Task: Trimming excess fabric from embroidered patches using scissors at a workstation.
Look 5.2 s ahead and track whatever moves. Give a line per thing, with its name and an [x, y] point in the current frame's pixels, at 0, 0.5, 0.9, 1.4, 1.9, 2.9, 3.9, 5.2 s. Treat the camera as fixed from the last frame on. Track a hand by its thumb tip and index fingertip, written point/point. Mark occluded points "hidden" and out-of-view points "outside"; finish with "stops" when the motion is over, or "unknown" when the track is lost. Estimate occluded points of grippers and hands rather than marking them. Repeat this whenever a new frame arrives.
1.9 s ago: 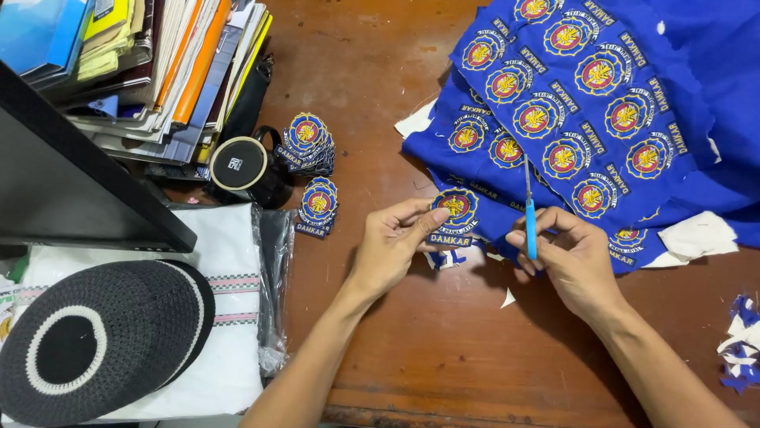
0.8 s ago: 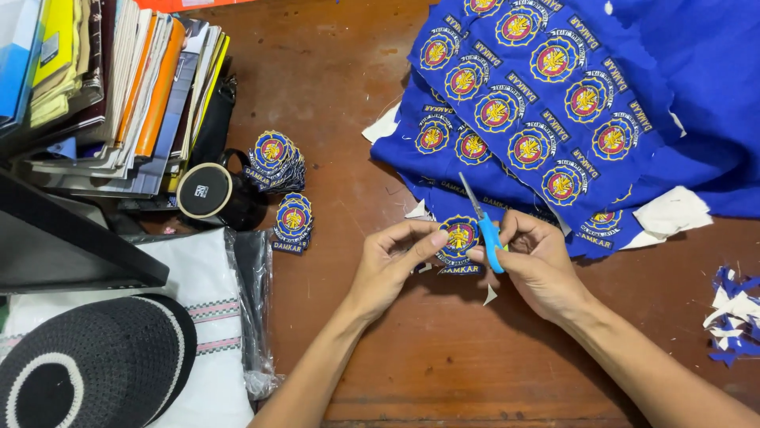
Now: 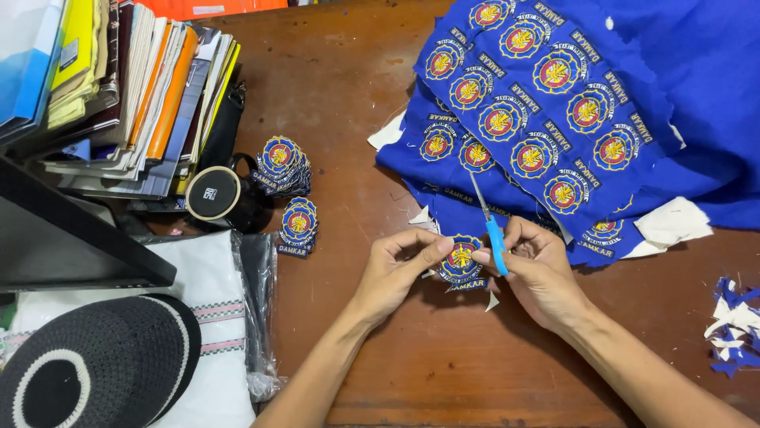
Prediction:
blue-handled scissors: [490, 222] [496, 219] [487, 224] [505, 214] [513, 206] [495, 225] [510, 217] [490, 235]
embroidered DAMKAR patch: [461, 260] [463, 254] [457, 249] [467, 232] [475, 224] [445, 236] [434, 239] [436, 278]
left hand: [449, 243]/[452, 246] [456, 255]/[453, 253] [455, 246]/[454, 251] [455, 261]/[451, 256] [447, 250]/[451, 249] [448, 237]/[446, 243] [420, 233]/[426, 246] [459, 259]/[463, 253]
right hand: [471, 260]/[501, 259] [479, 251]/[507, 252] [474, 258]/[503, 259] [484, 241]/[511, 246] [492, 235]/[520, 239] [476, 259]/[507, 263] [491, 246]/[523, 252] [481, 262]/[505, 267]

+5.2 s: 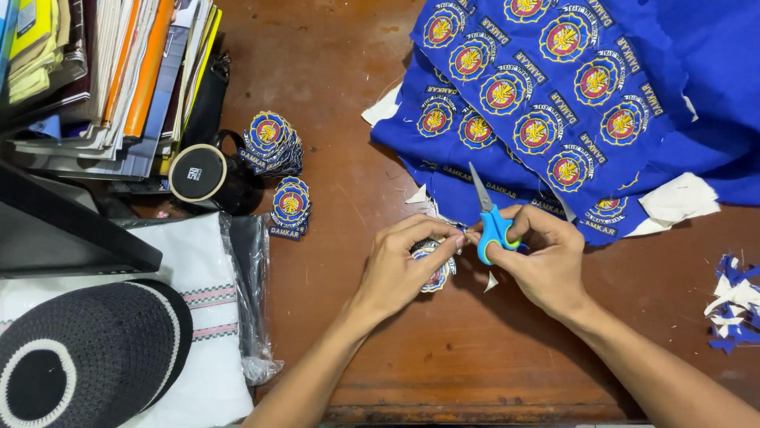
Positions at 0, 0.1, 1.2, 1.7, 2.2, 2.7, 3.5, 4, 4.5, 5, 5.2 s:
blue-handled scissors: [490, 215] [493, 211] [472, 253] [474, 250] [466, 223] [498, 201] [493, 209] [496, 212] [488, 217] [491, 211] [492, 210]
embroidered DAMKAR patch: [435, 260] [434, 260] [419, 249] [419, 247] [440, 257] [459, 230] [454, 253] [454, 245] [452, 243] [463, 264] [452, 252]
left hand: [459, 240]/[463, 235] [455, 235]/[460, 228] [430, 223]/[428, 220] [427, 221]/[427, 220] [441, 224]/[445, 221] [416, 217]/[408, 222] [459, 234]/[450, 215] [462, 237]/[465, 227] [459, 236]/[460, 233] [460, 242]/[455, 229] [450, 228]/[444, 217]
right hand: [481, 244]/[506, 249] [481, 240]/[505, 246] [498, 281]/[527, 266] [496, 276]/[527, 266] [466, 251]/[485, 257] [481, 229]/[510, 241] [475, 239]/[508, 248] [483, 247]/[509, 254] [482, 252]/[503, 256] [482, 244]/[506, 250] [485, 245]/[512, 255]

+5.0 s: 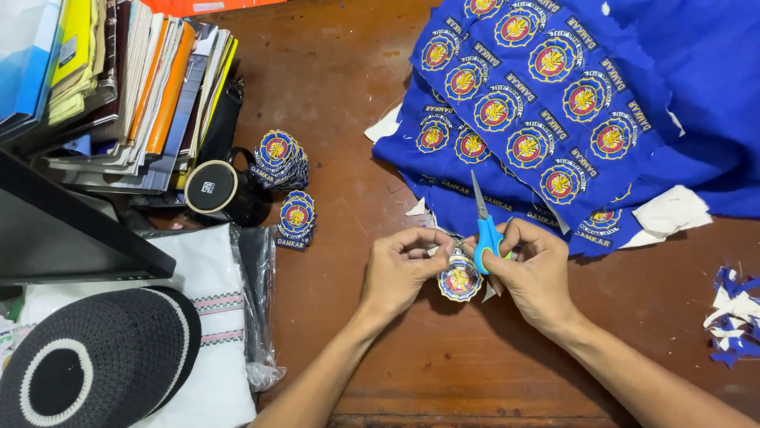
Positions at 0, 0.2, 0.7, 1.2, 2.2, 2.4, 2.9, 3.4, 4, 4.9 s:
blue-handled scissors: [486, 222] [486, 221] [472, 254] [472, 253] [472, 249] [475, 229] [486, 217] [485, 218] [495, 213] [490, 217]
embroidered DAMKAR patch: [460, 273] [449, 262] [434, 253] [434, 255] [434, 256] [441, 258] [465, 241] [459, 241] [453, 265] [449, 255]
left hand: [456, 252]/[451, 240] [446, 239]/[441, 229] [427, 230]/[428, 225] [426, 240]/[429, 230] [426, 237]/[428, 233] [435, 234]/[435, 232] [411, 223]/[409, 218] [429, 245]/[424, 210] [449, 249]/[443, 221] [443, 258]/[437, 221]
right hand: [477, 254]/[500, 260] [480, 255]/[506, 264] [477, 282]/[513, 293] [480, 279]/[510, 291] [480, 278]/[517, 284] [471, 261]/[503, 272] [486, 252]/[507, 256] [484, 255]/[505, 260] [477, 242]/[512, 256] [463, 245]/[501, 264]

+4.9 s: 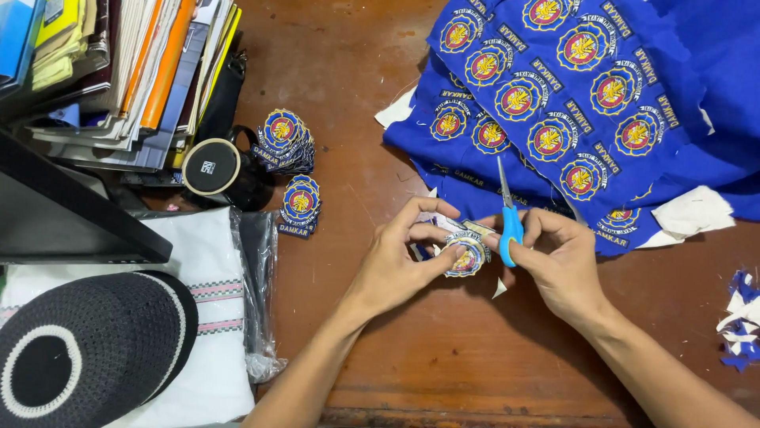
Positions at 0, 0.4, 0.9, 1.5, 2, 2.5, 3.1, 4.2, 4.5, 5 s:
blue-handled scissors: [509, 212] [511, 214] [516, 220] [509, 221] [478, 255] [472, 255] [473, 250] [474, 251] [489, 245] [505, 215]
embroidered DAMKAR patch: [464, 250] [464, 250] [464, 249] [456, 256] [432, 238] [428, 239] [429, 238] [431, 241] [433, 237] [468, 239]
left hand: [458, 253]/[453, 213] [471, 241]/[462, 221] [476, 241]/[473, 230] [467, 233]/[466, 228] [436, 217]/[435, 214] [433, 217]/[433, 219] [432, 215]/[432, 215] [434, 219]/[434, 219] [434, 217]/[433, 213] [440, 214]/[443, 208]
right hand: [479, 241]/[518, 262] [490, 239]/[522, 260] [493, 252]/[521, 272] [488, 254]/[510, 268] [486, 286]/[504, 312] [478, 281]/[497, 309] [484, 272]/[500, 306] [476, 278]/[499, 304] [488, 275]/[506, 297] [487, 247]/[521, 261]

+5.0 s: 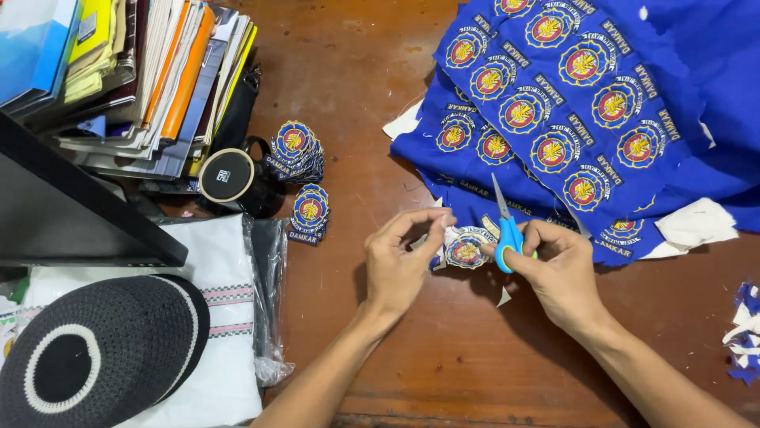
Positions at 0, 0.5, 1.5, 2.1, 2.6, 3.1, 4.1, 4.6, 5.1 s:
blue-handled scissors: [507, 222] [522, 214] [515, 233] [533, 211] [481, 256] [483, 252] [557, 195] [548, 203] [523, 214]
embroidered DAMKAR patch: [471, 246] [482, 235] [483, 240] [473, 222] [454, 212] [455, 212] [503, 215] [493, 224] [451, 215]
left hand: [443, 221]/[447, 215] [439, 245]/[442, 227] [472, 239]/[471, 231] [462, 233]/[460, 227] [441, 226]/[436, 219] [441, 225]/[437, 219] [449, 246]/[450, 253] [461, 252]/[457, 220] [444, 216]/[441, 197]
right hand: [490, 254]/[524, 267] [507, 247]/[534, 261] [502, 257]/[531, 280] [506, 237]/[536, 261] [482, 288]/[505, 308] [485, 280]/[503, 302] [537, 221]/[572, 246] [523, 227]/[553, 254] [502, 245]/[525, 259]

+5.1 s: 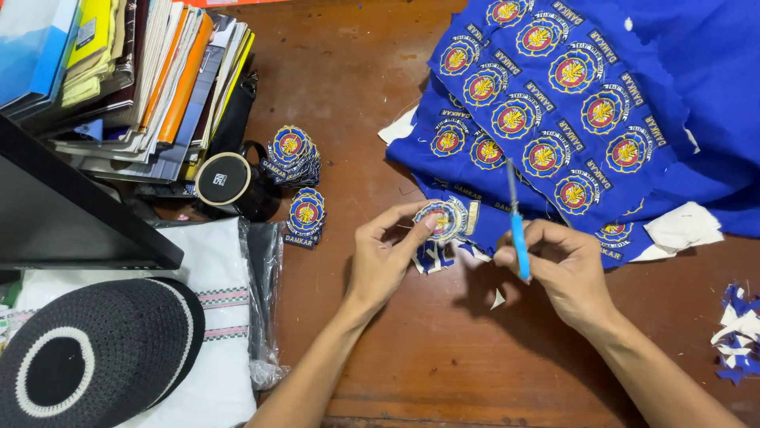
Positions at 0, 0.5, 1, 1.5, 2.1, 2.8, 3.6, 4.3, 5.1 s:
blue-handled scissors: [515, 219] [471, 257] [471, 256] [471, 254] [471, 256] [468, 257] [508, 222] [504, 230] [506, 229]
embroidered DAMKAR patch: [445, 220] [432, 218] [432, 217] [430, 217] [431, 218] [431, 221] [459, 239] [472, 242] [475, 243]
left hand: [439, 220]/[436, 202] [422, 211]/[424, 190] [425, 215]/[422, 194] [421, 217]/[423, 198] [424, 216]/[425, 195] [417, 217]/[425, 203] [450, 232]/[443, 212] [466, 247]/[473, 246] [465, 246]/[464, 240]
right hand: [495, 249]/[518, 263] [479, 290]/[486, 308] [481, 284]/[489, 306] [483, 280]/[488, 305] [485, 277]/[488, 308] [487, 289]/[483, 305] [481, 255]/[515, 273] [495, 263]/[525, 275] [497, 262]/[525, 274]

